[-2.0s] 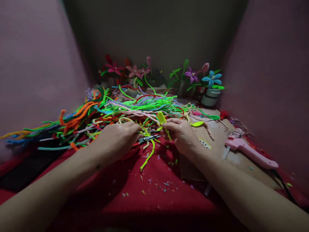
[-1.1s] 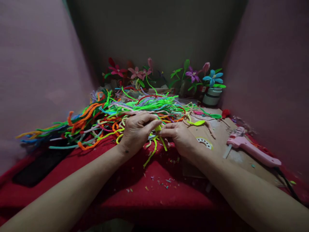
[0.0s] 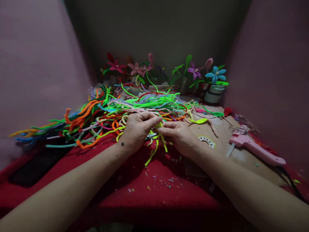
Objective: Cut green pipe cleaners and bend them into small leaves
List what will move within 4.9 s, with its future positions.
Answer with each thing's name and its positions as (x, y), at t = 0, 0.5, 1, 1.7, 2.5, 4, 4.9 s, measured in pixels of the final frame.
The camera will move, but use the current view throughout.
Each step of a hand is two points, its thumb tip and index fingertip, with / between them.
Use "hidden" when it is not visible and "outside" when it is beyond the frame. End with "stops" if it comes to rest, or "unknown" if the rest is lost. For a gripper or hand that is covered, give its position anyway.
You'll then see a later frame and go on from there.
yellow-green pipe cleaner leaf: (159, 125) (167, 118) (165, 122) (164, 122) (166, 121) stops
left hand: (163, 120)/(161, 126) (166, 126)/(159, 131) (165, 126)/(160, 133) (163, 129)/(159, 133) (162, 128)/(159, 132) (163, 129)/(161, 131) (159, 129)/(160, 132)
right hand: (157, 131)/(161, 136) (162, 122)/(165, 127) (165, 118)/(165, 122) (166, 116)/(166, 122) (167, 127)/(165, 117) (163, 124)/(163, 127) (164, 128)/(164, 133)

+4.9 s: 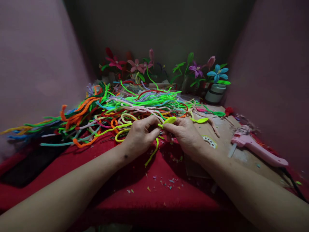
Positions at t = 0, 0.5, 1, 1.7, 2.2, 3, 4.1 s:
yellow-green pipe cleaner leaf: (169, 121) (170, 118) (168, 121) (171, 117) (167, 121) (171, 117) (194, 86)
left hand: (160, 128)/(161, 131) (162, 125)/(160, 129) (162, 129)/(160, 134) (156, 120)/(157, 128) (160, 131)/(156, 142) (161, 128)/(160, 140) (181, 99)/(176, 110)
right hand: (165, 127)/(166, 133) (163, 123)/(164, 128) (163, 126)/(161, 130) (163, 122)/(165, 126) (161, 127)/(160, 130) (164, 122)/(163, 126) (147, 154)/(149, 153)

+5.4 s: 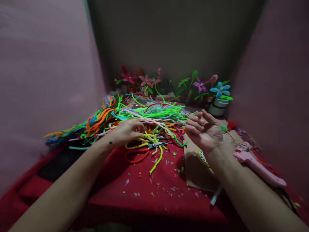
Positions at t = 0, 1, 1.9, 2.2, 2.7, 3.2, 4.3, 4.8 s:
long yellow-green pipe cleaner: (160, 157) (131, 135) (184, 114) (189, 124) (194, 150) (194, 150) (200, 150) (200, 150)
red-handled scissors: (149, 147) (149, 147) (149, 147) (149, 147) (149, 147) (149, 147) (149, 147) (140, 141)
left hand: (144, 134)/(145, 135) (140, 109)/(141, 110) (158, 114)/(156, 115) (165, 123)/(162, 127) (167, 128)/(164, 132) (134, 143)/(131, 146) (147, 106)/(145, 106) (130, 149)/(131, 149)
right hand: (200, 111)/(205, 118) (146, 159)/(134, 151) (170, 118)/(168, 116) (172, 123)/(168, 126) (167, 136)/(165, 138) (170, 134)/(164, 135) (173, 133)/(168, 133) (172, 134)/(166, 134)

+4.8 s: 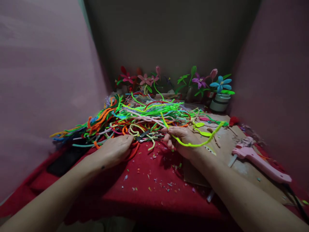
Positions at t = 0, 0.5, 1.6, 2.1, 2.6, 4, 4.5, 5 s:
long yellow-green pipe cleaner: (192, 145) (190, 143) (187, 146) (187, 146) (174, 154) (174, 156) (177, 147) (178, 144)
red-handled scissors: (138, 139) (135, 139) (150, 135) (151, 135) (139, 117) (141, 118) (151, 125) (153, 130)
left hand: (128, 147)/(130, 147) (128, 146)/(134, 139) (145, 142)/(149, 138) (146, 142)/(150, 141) (158, 130)/(156, 128) (161, 128)/(158, 123) (150, 134)/(152, 126) (148, 134)/(152, 126)
right hand: (168, 131)/(162, 131) (168, 131)/(165, 130) (166, 135)/(167, 138) (166, 135)/(167, 137) (161, 137)/(158, 138) (159, 136)/(161, 138) (170, 127)/(170, 127) (172, 126)/(172, 125)

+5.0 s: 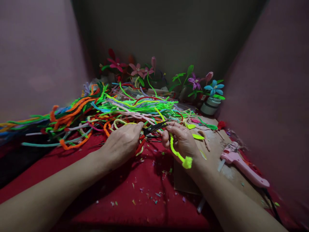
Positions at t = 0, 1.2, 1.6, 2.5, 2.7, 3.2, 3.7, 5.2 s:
long yellow-green pipe cleaner: (172, 148) (171, 148) (173, 148) (172, 159) (172, 159) (172, 160) (176, 159) (147, 139)
red-handled scissors: (146, 131) (146, 132) (147, 134) (145, 131) (145, 131) (144, 132) (146, 133) (96, 92)
left hand: (137, 135)/(143, 125) (135, 137)/(141, 128) (137, 141)/(141, 136) (132, 133)/(139, 125) (132, 135)/(139, 126) (130, 136)/(138, 130) (133, 138)/(140, 132) (121, 110)/(115, 98)
right hand: (167, 128)/(167, 126) (167, 129)/(168, 127) (166, 129)/(167, 127) (166, 129)/(166, 128) (166, 129)/(166, 127) (166, 130)/(166, 127) (167, 129)/(166, 127) (148, 146)/(154, 151)

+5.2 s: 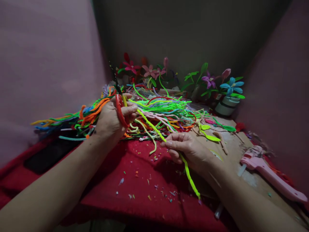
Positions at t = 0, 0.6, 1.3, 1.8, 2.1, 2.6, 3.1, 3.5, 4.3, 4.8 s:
long yellow-green pipe cleaner: (162, 137) (162, 131) (164, 129) (169, 124) (161, 126) (146, 113) (144, 111) (143, 108) (139, 107) (145, 113)
red-handled scissors: (118, 92) (115, 93) (147, 112) (155, 141) stops
left hand: (138, 109)/(133, 97) (137, 104)/(133, 100) (160, 125)/(157, 121) (159, 131)/(161, 123) (164, 121)/(167, 125) (153, 118)/(155, 118) (151, 115)/(154, 115) (148, 111)/(152, 112) (146, 112)/(149, 111) (163, 133)/(163, 133)
right hand: (163, 144)/(169, 149) (168, 138)/(166, 141) (170, 136)/(171, 138) (172, 133)/(173, 134) (167, 137)/(167, 145) (168, 152)/(166, 159) (163, 144)/(161, 154) (158, 149)/(156, 156) (166, 147)/(164, 155) (164, 142)/(161, 150)

